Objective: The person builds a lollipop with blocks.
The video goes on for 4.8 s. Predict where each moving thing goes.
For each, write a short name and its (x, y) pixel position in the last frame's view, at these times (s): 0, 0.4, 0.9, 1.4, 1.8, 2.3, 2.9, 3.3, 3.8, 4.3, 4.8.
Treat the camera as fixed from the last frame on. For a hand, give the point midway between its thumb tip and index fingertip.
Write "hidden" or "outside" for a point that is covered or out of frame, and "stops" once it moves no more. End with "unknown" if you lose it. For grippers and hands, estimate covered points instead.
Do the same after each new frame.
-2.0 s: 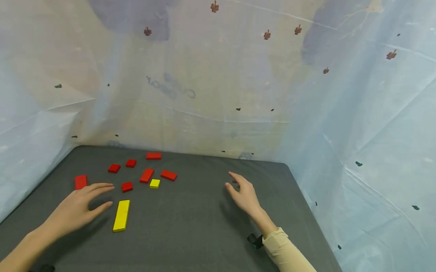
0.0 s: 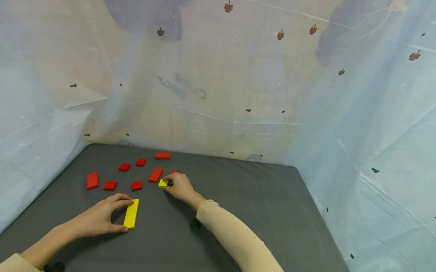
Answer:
long yellow block: (131, 214) (133, 214) (157, 206) (190, 208) (204, 216) (204, 224) stops
small yellow square block: (163, 184) (164, 184) (178, 179) (203, 182) (216, 191) (214, 198) (209, 203) (206, 205) stops
left hand: (129, 218) (131, 217) (153, 210) (187, 212) (201, 220) (200, 228) stops
right hand: (159, 185) (162, 184) (175, 181) (200, 183) (213, 192) (211, 199) (206, 203) (203, 206) stops

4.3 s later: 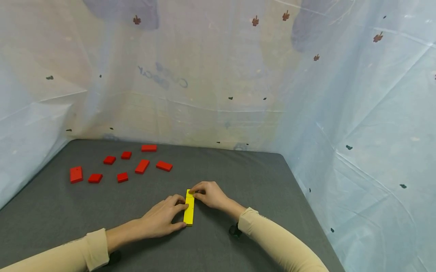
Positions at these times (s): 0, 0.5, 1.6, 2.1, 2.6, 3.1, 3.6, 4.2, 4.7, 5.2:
red rectangular block: (164, 166) (164, 166) (164, 166) (164, 166) (165, 166) (165, 167) (165, 167) (178, 170) (190, 177) (193, 184)
right hand: (188, 194) (188, 194) (187, 201) (186, 210) stops

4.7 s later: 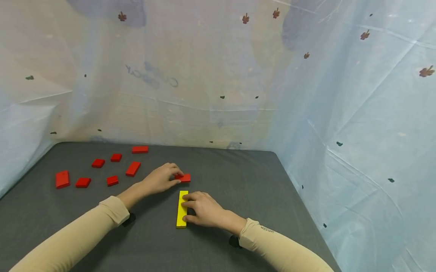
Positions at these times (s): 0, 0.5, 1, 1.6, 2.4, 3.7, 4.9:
red rectangular block: (183, 178) (185, 185) stops
left hand: (178, 181) (181, 188) (180, 189) (179, 190) (164, 178) (108, 182) (112, 183)

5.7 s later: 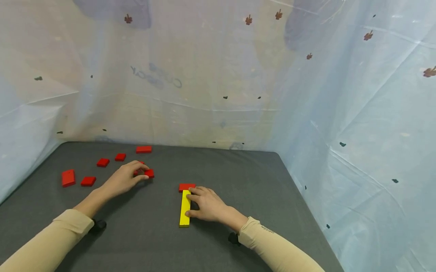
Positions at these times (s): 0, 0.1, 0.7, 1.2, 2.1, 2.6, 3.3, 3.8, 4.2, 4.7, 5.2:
small red square block: (149, 174) (155, 173) (175, 173) (182, 176) (183, 180) stops
left hand: (144, 175) (151, 174) (171, 174) (178, 178) (180, 180) (180, 180) (166, 166) (134, 155) (120, 153) (118, 156) (116, 157)

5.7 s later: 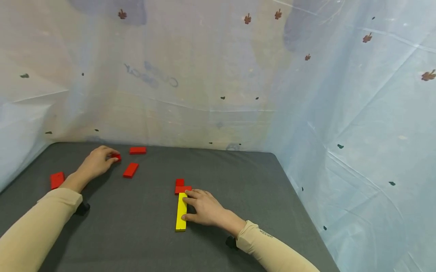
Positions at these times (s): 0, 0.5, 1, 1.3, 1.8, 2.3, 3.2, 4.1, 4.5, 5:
small red square block: (117, 157) (130, 159) (146, 163) (155, 165) (168, 168) (180, 173) (188, 181) stops
left hand: (114, 157) (127, 160) (143, 164) (152, 166) (166, 170) (179, 174) (187, 183) (186, 183) (176, 173) (151, 166)

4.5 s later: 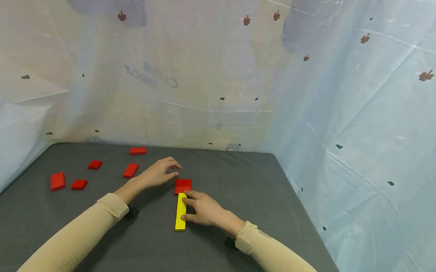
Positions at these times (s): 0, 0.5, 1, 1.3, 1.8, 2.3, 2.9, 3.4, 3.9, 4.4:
red rectangular block: (131, 170) (131, 170) (131, 170) (131, 170) (131, 171) (139, 171) (154, 172) (165, 176) (170, 180) (172, 181)
left hand: (175, 174) (150, 167) (133, 168) (129, 172) (129, 173) (137, 173) (152, 174) (164, 178) (168, 182) (169, 183)

